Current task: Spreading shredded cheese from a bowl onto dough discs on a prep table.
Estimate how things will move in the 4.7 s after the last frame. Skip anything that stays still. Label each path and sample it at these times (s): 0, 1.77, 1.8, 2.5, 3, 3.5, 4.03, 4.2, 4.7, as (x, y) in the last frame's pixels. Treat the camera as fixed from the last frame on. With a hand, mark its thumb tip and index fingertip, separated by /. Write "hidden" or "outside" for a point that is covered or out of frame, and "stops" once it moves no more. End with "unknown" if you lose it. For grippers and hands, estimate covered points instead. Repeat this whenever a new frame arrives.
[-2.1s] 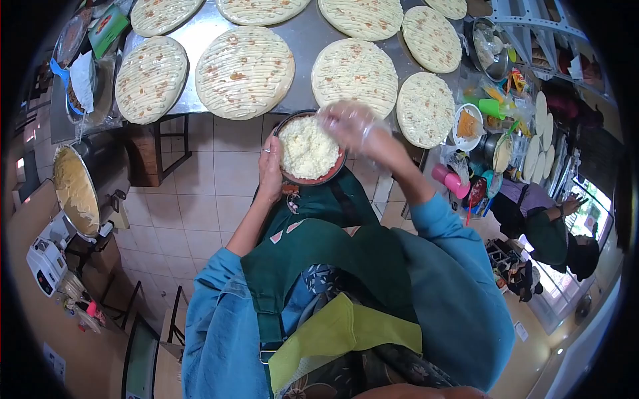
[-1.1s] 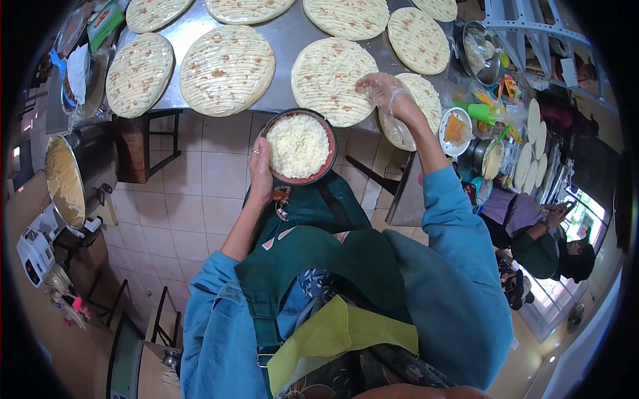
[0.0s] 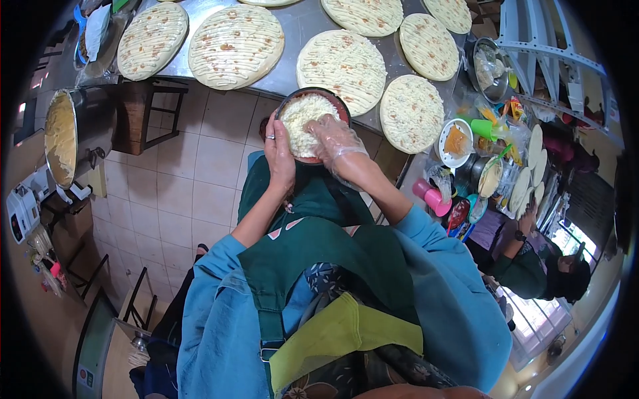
red and black bowl of shredded cheese: (312, 126) (309, 140) (309, 141) (306, 143) (292, 152) (267, 154) (263, 118) (274, 105) (263, 108)
left hand: (277, 121)/(284, 109) (278, 134)/(283, 128) (278, 135)/(283, 128) (275, 139)/(280, 132) (257, 152)/(267, 144) (226, 158)/(242, 148) (220, 109)/(237, 104) (232, 93)/(247, 90) (225, 88)/(245, 87)
right hand: (316, 146)/(311, 127) (322, 83)/(319, 80) (320, 78)/(316, 76) (353, 99)/(350, 95) (324, 66)/(321, 63) (325, 38)/(325, 31) (283, 97)/(283, 91) (253, 128)/(252, 109) (356, 96)/(354, 91)

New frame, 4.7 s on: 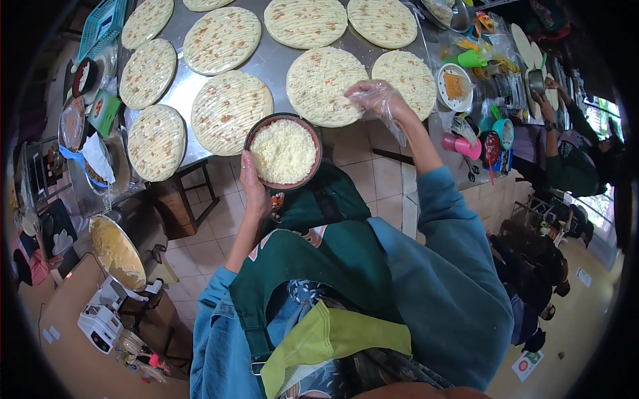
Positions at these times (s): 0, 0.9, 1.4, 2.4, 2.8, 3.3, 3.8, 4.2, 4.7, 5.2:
red and black bowl of shredded cheese: (284, 152) (263, 175) (261, 178) (261, 174) (266, 166) (275, 149) (298, 121) (337, 80) (368, 48) (341, 69)
left hand: (244, 153)/(259, 142) (220, 182)/(237, 168) (219, 185)/(237, 171) (218, 179)/(236, 167) (222, 168)/(242, 157) (233, 153)/(248, 141) (254, 122)/(266, 112) (298, 73)/(305, 68) (334, 38)/(331, 42) (304, 65)/(316, 66)
right hand: (351, 101)/(347, 97) (334, 53)/(335, 52) (330, 58)/(329, 59) (361, 85)/(357, 84) (357, 97)/(354, 96) (317, 92)/(312, 93) (298, 147)/(290, 133) (328, 96)/(319, 67) (392, 11)/(384, 12) (388, 9)/(386, 7)

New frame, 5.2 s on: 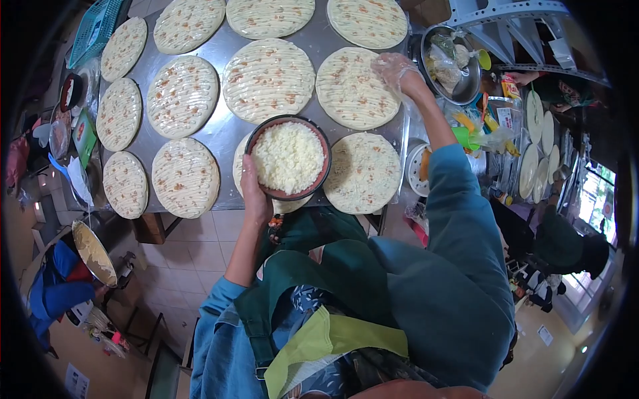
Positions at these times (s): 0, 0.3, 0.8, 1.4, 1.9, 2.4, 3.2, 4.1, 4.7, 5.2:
red and black bowl of shredded cheese: (288, 158) (276, 173) (273, 179) (270, 187) (270, 187) (270, 187) (278, 189) (287, 185) (326, 158) (295, 165)
left hand: (245, 157)/(264, 147) (230, 177)/(250, 163) unknown
right hand: (374, 70)/(373, 65) (378, 81)/(375, 77) (372, 57)/(370, 54) (336, 61)/(328, 59) (331, 97)/(331, 93) (349, 105)/(348, 102) (394, 94)/(388, 90) (363, 115)/(359, 115) (324, 160)/(319, 142) (365, 102)/(365, 101)

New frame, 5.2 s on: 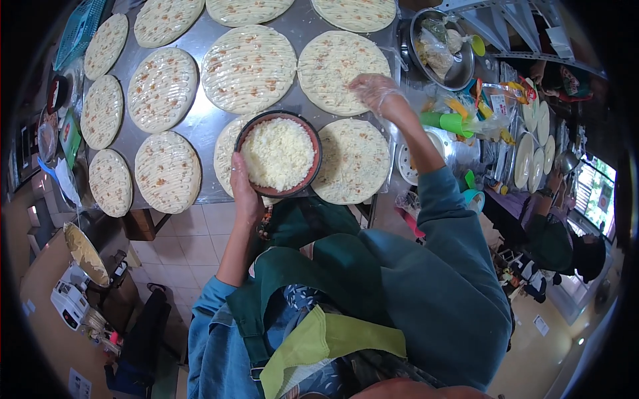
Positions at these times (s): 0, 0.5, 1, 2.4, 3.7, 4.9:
red and black bowl of shredded cheese: (279, 154) (271, 163) (263, 173) (296, 150) hidden (290, 133)
right hand: (353, 88)/(353, 87) (330, 59)/(327, 59) (331, 45)/(328, 48) (342, 56)/(343, 53) (376, 68)/(375, 66) (310, 56)/(313, 57)

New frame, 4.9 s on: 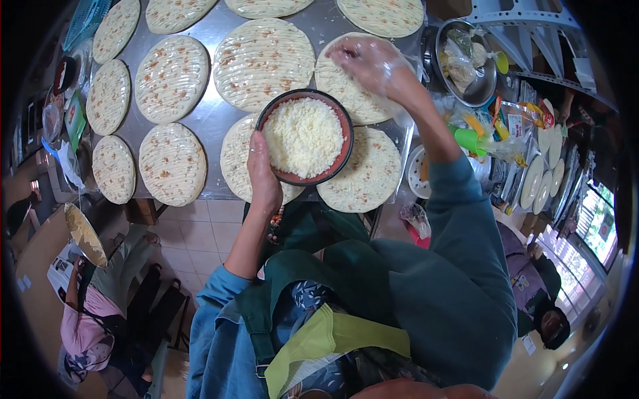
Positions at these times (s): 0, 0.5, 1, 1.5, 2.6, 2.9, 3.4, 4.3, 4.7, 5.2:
red and black bowl of shredded cheese: (304, 137) (345, 104) (371, 68) (349, 75) (344, 106) (340, 107) (334, 104) (337, 74) (352, 59) (355, 51)
left hand: (253, 134)/(273, 122) (299, 96)/(309, 86) (329, 52)/(331, 51) (304, 64)/(308, 63) (294, 94)/(304, 88) (289, 98)/(300, 90) (278, 97)/(296, 91) (289, 66)/(296, 60) (311, 56)/(311, 48) (318, 42)/(323, 38)
right hand: (333, 58)/(335, 58) (341, 123)/(338, 95) (371, 56)/(365, 54) (394, 10)/outside outside outside outside (351, 71)/(341, 55) (358, 90)/(346, 53) (366, 49)/(363, 44)

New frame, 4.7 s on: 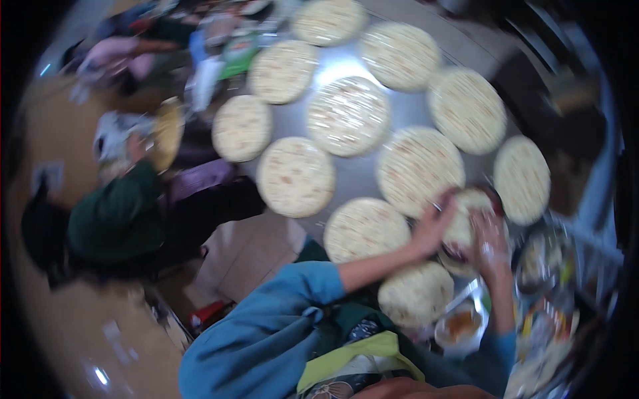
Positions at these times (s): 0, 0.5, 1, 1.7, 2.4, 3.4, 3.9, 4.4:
red and black bowl of shredded cheese: (473, 221) (479, 216) (456, 224) (434, 234) hidden (426, 236) (451, 226) (459, 227)
left hand: (453, 201)/(454, 190) (463, 195)/(465, 187) (435, 199)/(438, 193) (410, 207)/(420, 205) unknown
right hand: (460, 242)/(472, 211) (486, 219)/(486, 211) (528, 200)/(528, 199) (540, 183)/(539, 182) (537, 184)/(535, 180) (521, 193)/(520, 190) (464, 218)/(460, 202) (458, 235)/(457, 221)

